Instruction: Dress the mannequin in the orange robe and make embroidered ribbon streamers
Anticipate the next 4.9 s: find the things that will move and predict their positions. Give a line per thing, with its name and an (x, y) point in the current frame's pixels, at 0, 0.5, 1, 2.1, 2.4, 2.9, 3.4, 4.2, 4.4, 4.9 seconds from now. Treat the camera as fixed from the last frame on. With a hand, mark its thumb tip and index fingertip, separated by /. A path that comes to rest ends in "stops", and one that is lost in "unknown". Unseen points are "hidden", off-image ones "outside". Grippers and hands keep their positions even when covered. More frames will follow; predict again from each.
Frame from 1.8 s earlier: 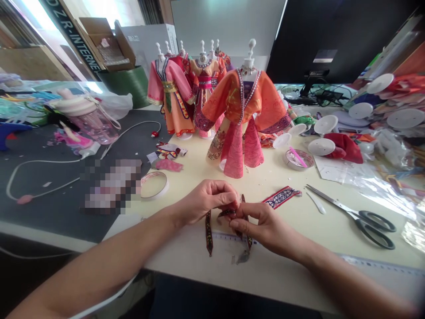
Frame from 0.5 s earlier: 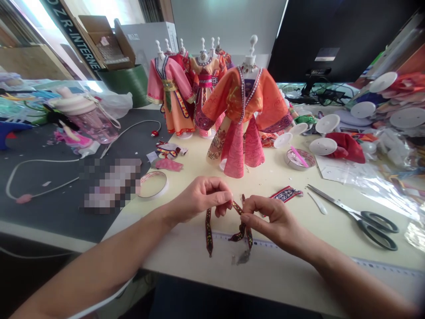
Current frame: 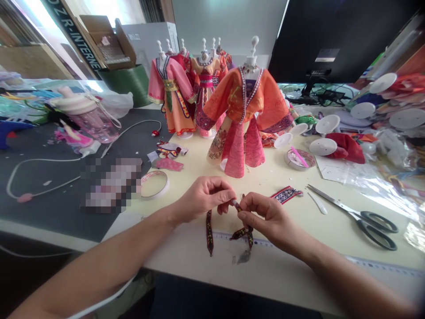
dark embroidered ribbon streamer: (244, 229) (245, 229) (245, 229) (245, 229) (234, 235) (218, 263) (225, 237) stops
dark embroidered ribbon streamer: hidden hidden hidden hidden (211, 190) (211, 190) (211, 190) (233, 182) (232, 187) (231, 192)
left hand: (237, 195)/(234, 202) (230, 192)/(232, 193) (241, 204)/(244, 200) (228, 189)/(229, 193) (203, 165)/(206, 173) (201, 164)/(202, 168) (193, 157)/(192, 170) (203, 156)/(202, 169) (215, 169)/(220, 176) (229, 187)/(236, 188)
right hand: (238, 213)/(242, 217) (244, 207)/(237, 208) (245, 206)/(237, 208) (245, 209)/(236, 212) (239, 232)/(232, 233) (222, 233)/(220, 237) (228, 198)/(226, 186) (235, 173)/(234, 178) (236, 180)/(235, 185) (232, 188)/(231, 189)

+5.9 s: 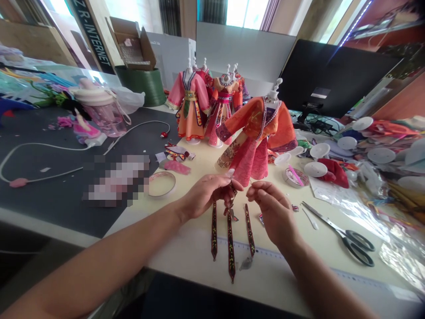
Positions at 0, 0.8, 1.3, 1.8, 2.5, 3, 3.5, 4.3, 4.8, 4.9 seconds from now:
dark embroidered ribbon streamer: (230, 197) (224, 185) (207, 169) (169, 147) (209, 170) (206, 171) (200, 169) (186, 157) stops
short red patterned ribbon scrap: (232, 214) (229, 205) (236, 202) (209, 193) hidden hidden hidden hidden hidden hidden
left hand: (229, 179)/(242, 190) (218, 167)/(223, 172) (195, 146)/(196, 151) (150, 120)/(150, 125) (203, 148)/(209, 155) (202, 148)/(208, 159) (190, 137)/(194, 147) (173, 127)/(176, 135) stops
right hand: (258, 191)/(253, 186) (234, 203)/(234, 209) (241, 202)/(241, 209) (215, 187)/(217, 194) (213, 172)/(210, 173) unknown

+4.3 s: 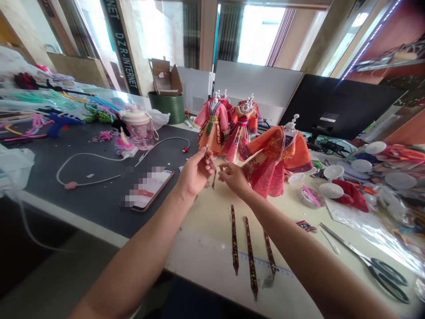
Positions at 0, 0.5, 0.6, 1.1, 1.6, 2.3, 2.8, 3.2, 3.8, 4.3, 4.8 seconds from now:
dark embroidered ribbon streamer: (213, 172) (215, 170) (214, 171) (240, 196) (246, 200) (258, 212) (257, 215) (257, 216) (260, 217) stops
left hand: (207, 147)/(210, 154) (208, 147)/(210, 155) (208, 147)/(210, 155) (242, 174)/(241, 187) (253, 185)/(247, 202) (256, 201)/(261, 195) (253, 200)/(256, 198) (250, 192)/(249, 195) (258, 204)/(260, 196) (257, 204)/(260, 198) (255, 197)/(255, 200)
right hand: (221, 172)/(219, 168) (219, 173)/(217, 168) (217, 170)/(215, 168) (246, 174)/(237, 173) (256, 187)/(253, 189) (261, 199)/(257, 198) (259, 201)/(256, 203) stops

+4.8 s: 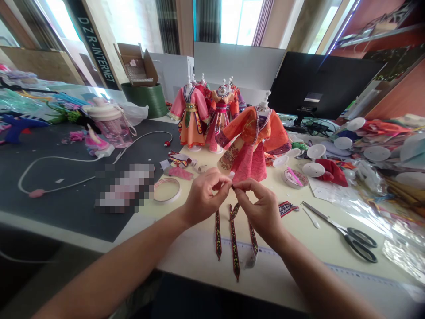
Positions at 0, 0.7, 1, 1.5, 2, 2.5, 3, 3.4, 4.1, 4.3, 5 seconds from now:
dark embroidered ribbon streamer: (218, 231) (218, 231) (218, 231) (218, 231) (218, 231) (218, 231) (218, 231) (218, 231) (227, 214) (238, 208) (237, 203)
dark embroidered ribbon streamer: (237, 206) (292, 254) (260, 256) (259, 242) (285, 266) (262, 241) stops
left hand: (230, 184)/(231, 187) (207, 162)/(208, 170) (213, 167)/(213, 173) (216, 170)/(216, 174) (219, 172)/(219, 177) (220, 173)/(220, 178) (211, 165)/(210, 176) (210, 159)/(207, 176) (210, 172)/(216, 171) (223, 172)/(224, 185) (241, 195)/(240, 200)
right hand: (238, 190)/(234, 191) (293, 238)/(291, 228) (267, 231)/(269, 228) (263, 219)/(263, 212) (288, 244)/(286, 231) (263, 212)/(259, 204) (280, 213)/(276, 208) (227, 209)/(229, 210) (237, 196)/(234, 196) (249, 191)/(247, 192) (242, 194)/(238, 191)

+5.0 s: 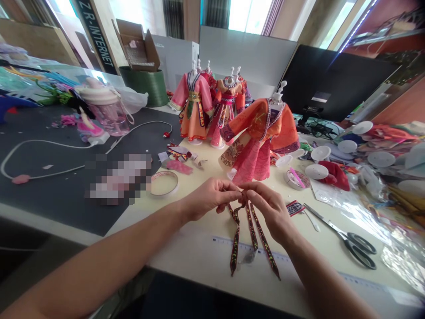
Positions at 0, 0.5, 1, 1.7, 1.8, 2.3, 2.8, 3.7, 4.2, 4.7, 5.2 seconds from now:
dark embroidered ribbon streamer: (242, 204) (248, 210) (247, 210) (247, 212) (247, 212) (246, 212) (246, 211) (245, 212) (247, 212) (270, 199) (340, 208)
left hand: (245, 194)/(243, 200) (243, 194)/(241, 199) (244, 196)/(241, 201) (240, 193)/(243, 195) (240, 193)/(244, 195) (237, 192)/(240, 193) (237, 192)/(240, 194) (233, 183)/(232, 187) (220, 169)/(214, 181) (225, 175)/(225, 176) (263, 190)/(270, 190)
right hand: (246, 193)/(241, 189) (244, 197)/(246, 201) (244, 198)/(244, 203) (245, 194)/(242, 198) (244, 194)/(242, 197) (243, 196)/(239, 197) (243, 196)/(240, 198) (245, 196)/(243, 200) (247, 196)/(246, 199) (267, 188)/(264, 191) (331, 183)/(326, 184)

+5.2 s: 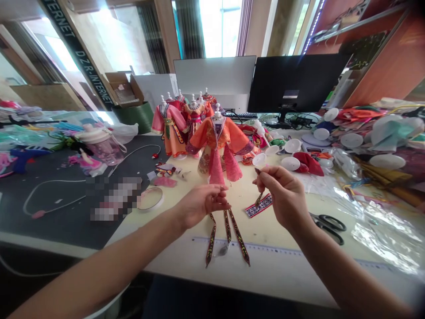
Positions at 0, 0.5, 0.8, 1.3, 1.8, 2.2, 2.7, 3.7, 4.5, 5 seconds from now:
dark embroidered ribbon streamer: (260, 193) (295, 195) (299, 196) (305, 193) (313, 190) (315, 190) (316, 190) (316, 190) (316, 190) (306, 193)
left hand: (222, 189)/(228, 188) (251, 177)/(253, 190) (265, 186)/(266, 187) (266, 166)/(264, 176) (276, 163)/(280, 164) (278, 164)/(278, 165) (278, 165)/(279, 167) (282, 166)/(285, 160) (279, 163)/(284, 158) (289, 153)/(292, 165)
right hand: (262, 174)/(260, 175) (295, 179)/(292, 181) (297, 178)/(294, 180) (304, 176)/(301, 177) (314, 171)/(311, 172) (318, 168)/(315, 169) (318, 169)/(315, 168) (320, 169)/(316, 169) (319, 169)/(315, 169) (303, 172)/(300, 174)

